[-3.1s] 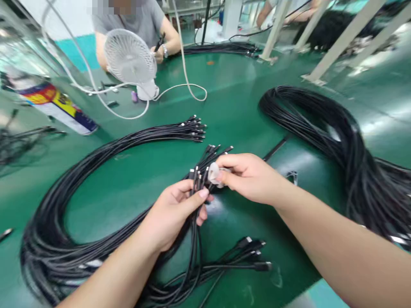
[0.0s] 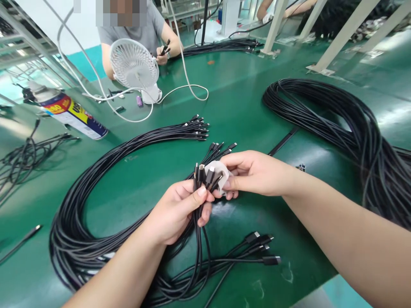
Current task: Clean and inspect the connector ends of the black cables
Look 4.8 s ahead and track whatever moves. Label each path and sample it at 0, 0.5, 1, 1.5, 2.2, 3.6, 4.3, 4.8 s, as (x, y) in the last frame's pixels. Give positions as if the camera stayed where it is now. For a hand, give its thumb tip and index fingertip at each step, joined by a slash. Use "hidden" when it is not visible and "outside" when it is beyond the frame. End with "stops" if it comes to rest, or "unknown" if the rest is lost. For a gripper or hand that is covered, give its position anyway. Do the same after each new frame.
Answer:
small grey-white cloth: (219, 174) (216, 178) (218, 184) (213, 182) (212, 177) (219, 179) (215, 178) (221, 168)
left hand: (213, 189)/(212, 201) (211, 180)/(206, 194) (214, 185)/(212, 200) (213, 185)/(210, 199) (218, 187)/(216, 198) (212, 187)/(209, 201) (217, 187)/(210, 200) (219, 186)/(218, 195)
right hand: (215, 187)/(212, 185) (211, 184)/(213, 190) (212, 194)/(217, 191) (202, 193)/(216, 190) (216, 170)/(222, 181) (206, 182)/(208, 185) (212, 173)/(218, 187) (223, 162)/(223, 171)

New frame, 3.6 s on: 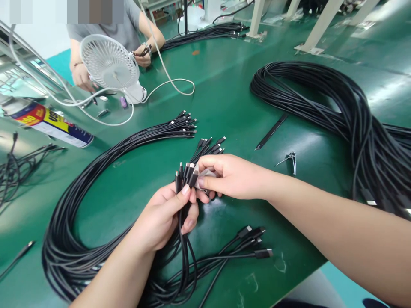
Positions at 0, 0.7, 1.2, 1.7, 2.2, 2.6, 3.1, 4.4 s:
small grey-white cloth: (205, 178) (201, 177) (207, 166) (205, 182) (210, 165) (204, 178) (200, 179) (195, 165)
left hand: (196, 188)/(195, 203) (203, 187)/(198, 200) (203, 186)/(205, 194) (210, 194)/(197, 196) (206, 192)/(194, 193) (207, 197)/(195, 194) (208, 192)/(200, 195) (207, 204)/(206, 211)
right hand: (193, 182)/(195, 185) (198, 172)/(205, 186) (207, 160)/(210, 169) (197, 178)/(210, 187) (208, 158)/(216, 168) (196, 186)/(206, 190) (197, 178)/(209, 188) (189, 167)/(190, 178)

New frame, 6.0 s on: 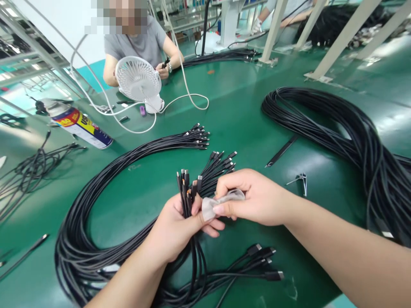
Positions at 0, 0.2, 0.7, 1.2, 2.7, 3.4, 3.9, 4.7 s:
small grey-white cloth: (217, 204) (209, 218) (211, 205) (221, 170) (222, 174) (220, 173) (218, 179) (251, 143)
bunch of black cables: (189, 216) (189, 216) (183, 212) (191, 213) (200, 215) (198, 214) (197, 213) (230, 257)
left hand: (220, 207)/(195, 212) (215, 228)/(193, 224) (209, 229)/(187, 223) (219, 215)/(195, 220) (224, 204)/(216, 213) (223, 206)/(211, 212) (221, 204)/(211, 211) (261, 281)/(249, 236)
right hand: (213, 207)/(224, 208) (213, 206)/(210, 221) (210, 209)/(227, 217) (222, 167)/(223, 179) (219, 167)/(222, 180) (216, 162)/(219, 179) (215, 174)/(222, 189) (257, 143)/(254, 131)

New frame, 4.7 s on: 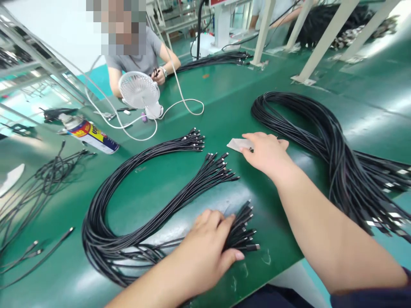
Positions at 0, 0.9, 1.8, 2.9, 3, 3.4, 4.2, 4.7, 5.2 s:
small grey-white cloth: (239, 145) (249, 145) stops
bunch of black cables: (222, 238) (213, 250) (213, 250) (213, 250) (213, 250) (213, 250) (227, 270) (218, 296) (227, 264)
bunch of black cables: (196, 184) (178, 206) (183, 211) (185, 210) (189, 207) (194, 202) (181, 212) stops
left hand: (242, 251)/(235, 221) (161, 225)/(164, 214) (165, 229)/(169, 211) (177, 228)/(172, 227) (183, 229)/(178, 229) (186, 218)/(188, 223) (194, 282)/(200, 265) (111, 270)/(120, 259) (121, 250)/(125, 257)
right hand: (244, 145)/(242, 135) (196, 194)/(195, 190) (224, 194)/(226, 193) (245, 232)/(232, 236) (244, 232)/(232, 236) (233, 210)/(227, 214) outside/(184, 307) outside unknown

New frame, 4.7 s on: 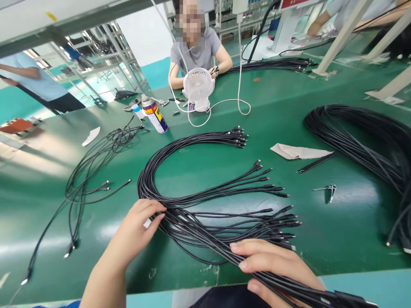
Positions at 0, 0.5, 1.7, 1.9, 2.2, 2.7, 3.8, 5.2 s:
bunch of black cables: (247, 264) (251, 250) (251, 233) (253, 228) (266, 247) (265, 246) (258, 228) (258, 228)
bunch of black cables: (225, 189) (225, 189) (225, 189) (225, 189) (225, 189) (235, 183) (247, 165) (261, 167)
left hand: (162, 213)/(166, 209) (168, 203)/(168, 210) (213, 227)/(217, 236) (206, 221)/(212, 232) (197, 185)/(198, 194) (225, 198)/(221, 188) (250, 181)/(239, 189) (268, 181)/(262, 184)

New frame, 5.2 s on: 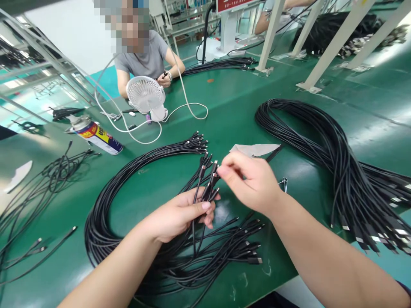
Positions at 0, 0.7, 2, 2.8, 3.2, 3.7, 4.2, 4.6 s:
bunch of black cables: (204, 195) (197, 204) (198, 201) (199, 200) (199, 200) (199, 200) stops
left hand: (217, 206)/(217, 206) (211, 206)/(209, 215) (205, 204)/(207, 214) (211, 199)/(209, 205) (213, 200)/(209, 205) (214, 200)/(212, 201) (224, 209)/(214, 219) (225, 205)/(212, 219)
right hand: (217, 168)/(223, 175) (198, 193)/(202, 188) (203, 180)/(214, 147) (199, 185)/(203, 157) (200, 184)/(202, 158) (200, 183)/(195, 172) (202, 183)/(198, 176) (204, 182)/(197, 175)

